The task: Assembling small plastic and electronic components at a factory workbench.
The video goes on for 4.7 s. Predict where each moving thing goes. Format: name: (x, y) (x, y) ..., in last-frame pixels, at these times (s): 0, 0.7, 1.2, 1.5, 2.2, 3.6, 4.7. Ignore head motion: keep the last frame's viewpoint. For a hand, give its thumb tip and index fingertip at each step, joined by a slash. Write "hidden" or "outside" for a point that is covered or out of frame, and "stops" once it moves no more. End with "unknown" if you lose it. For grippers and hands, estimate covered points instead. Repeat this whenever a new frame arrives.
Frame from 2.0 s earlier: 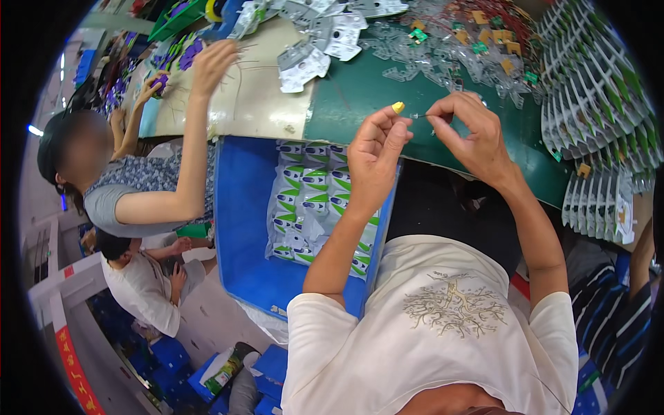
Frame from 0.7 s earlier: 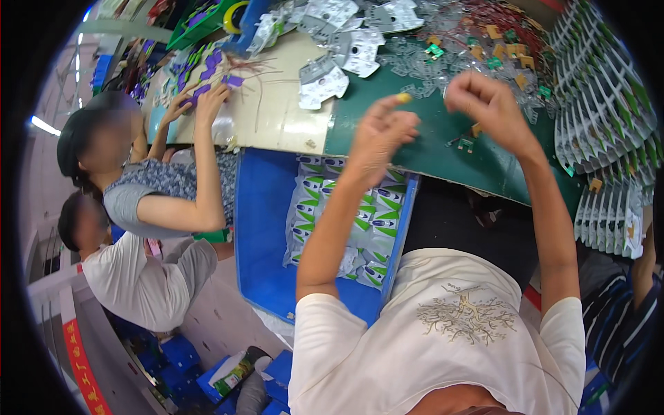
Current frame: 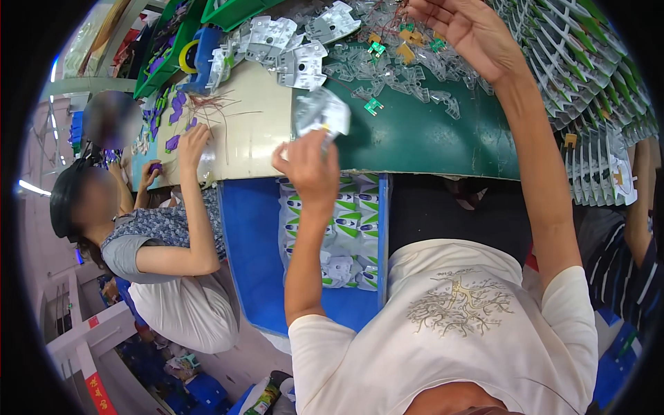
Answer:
white and grey plastic housing: (322, 114) (427, 155) (429, 163) (445, 171) (449, 174) (455, 177) (620, 158)
small circuit board with wired LED: (407, 17) hidden hidden hidden hidden (457, 182) (609, 170)
clear plastic lens piece: hidden hidden (421, 94) (418, 129) (440, 150) (447, 149) hidden
left hand: (328, 143)/(324, 130) (433, 188)/(428, 173) (407, 91)/(420, 82) (410, 139)/(418, 123) (423, 174)/(439, 160) (440, 171)/(457, 134) (437, 175)/(442, 153)
right hand: outside (437, 156)/(442, 152) (449, 165)/(443, 159) (464, 175)/(454, 163) (465, 174)/(453, 162) (466, 197)/(461, 186) (641, 184)/(642, 177)

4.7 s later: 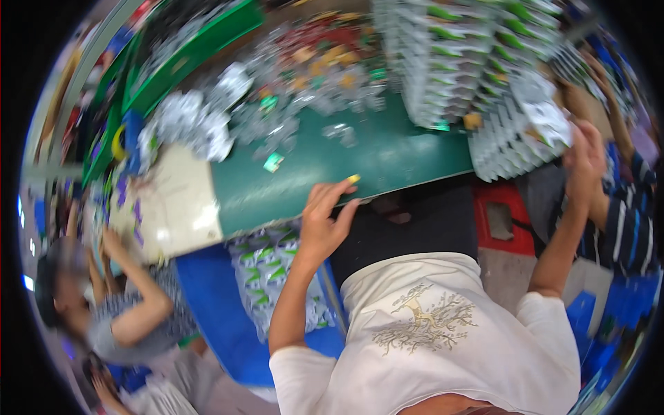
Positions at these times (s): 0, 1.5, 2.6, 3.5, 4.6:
white and grey plastic housing: (214, 137) (214, 137) (216, 133) (315, 196) (327, 204)
small circuit board with wired LED: (274, 162) (318, 192) (361, 178) hidden hidden
left hand: (353, 202)/(351, 181) (303, 197)/(296, 187) (237, 150)/(220, 139) (290, 197)/(291, 188) (317, 208)/(317, 191)
right hand: (576, 131)/(576, 123) (328, 191)/(326, 186) (350, 158)/(350, 158) (338, 184)/(332, 180) (356, 188)/(343, 185)

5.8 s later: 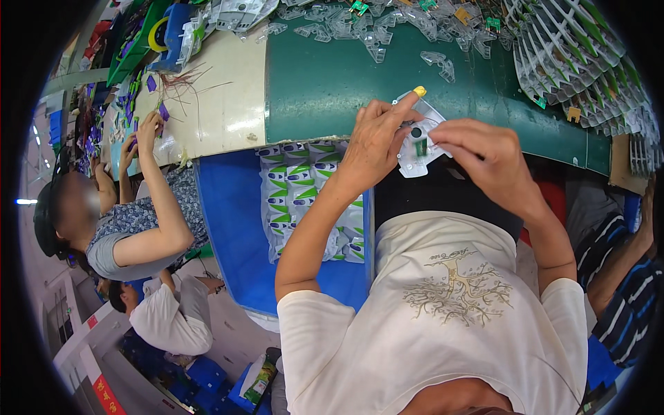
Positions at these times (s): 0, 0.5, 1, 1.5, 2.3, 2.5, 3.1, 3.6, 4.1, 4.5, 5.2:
white and grey plastic housing: (419, 135) (420, 134) (556, 156) (631, 111) hidden hidden hidden hidden hidden hidden hidden
small circuit board with wired LED: (420, 147) (440, 139) (565, 109) (621, 103) hidden hidden hidden hidden hidden hidden hidden
small circuit board with wired LED: (359, 7) (359, 7) (359, 7) (359, 7) (357, 6) (373, 22) (435, 105) (452, 105) (434, 117) (424, 116) (483, 126)
left hand: (405, 132)/(418, 91) (403, 124)/(408, 84) (387, 116)/(387, 89) (396, 120)/(398, 105) (410, 117)/(411, 108) (411, 117)/(413, 108) (389, 101)/(390, 87) (419, 118)/(420, 108) (425, 120)/(413, 101) (426, 125)/(419, 105) (313, 2)/outside
right hand: (445, 149)/(435, 136) (458, 141)/(457, 135) (583, 182)/(586, 178) (640, 124)/(639, 119) (366, 14)/(370, 11) (350, 6)/(359, 8) (427, 50)/(424, 58) (465, 67)/(459, 62) (443, 122)/(441, 115) (434, 125)/(428, 120) (476, 100)/(475, 99)

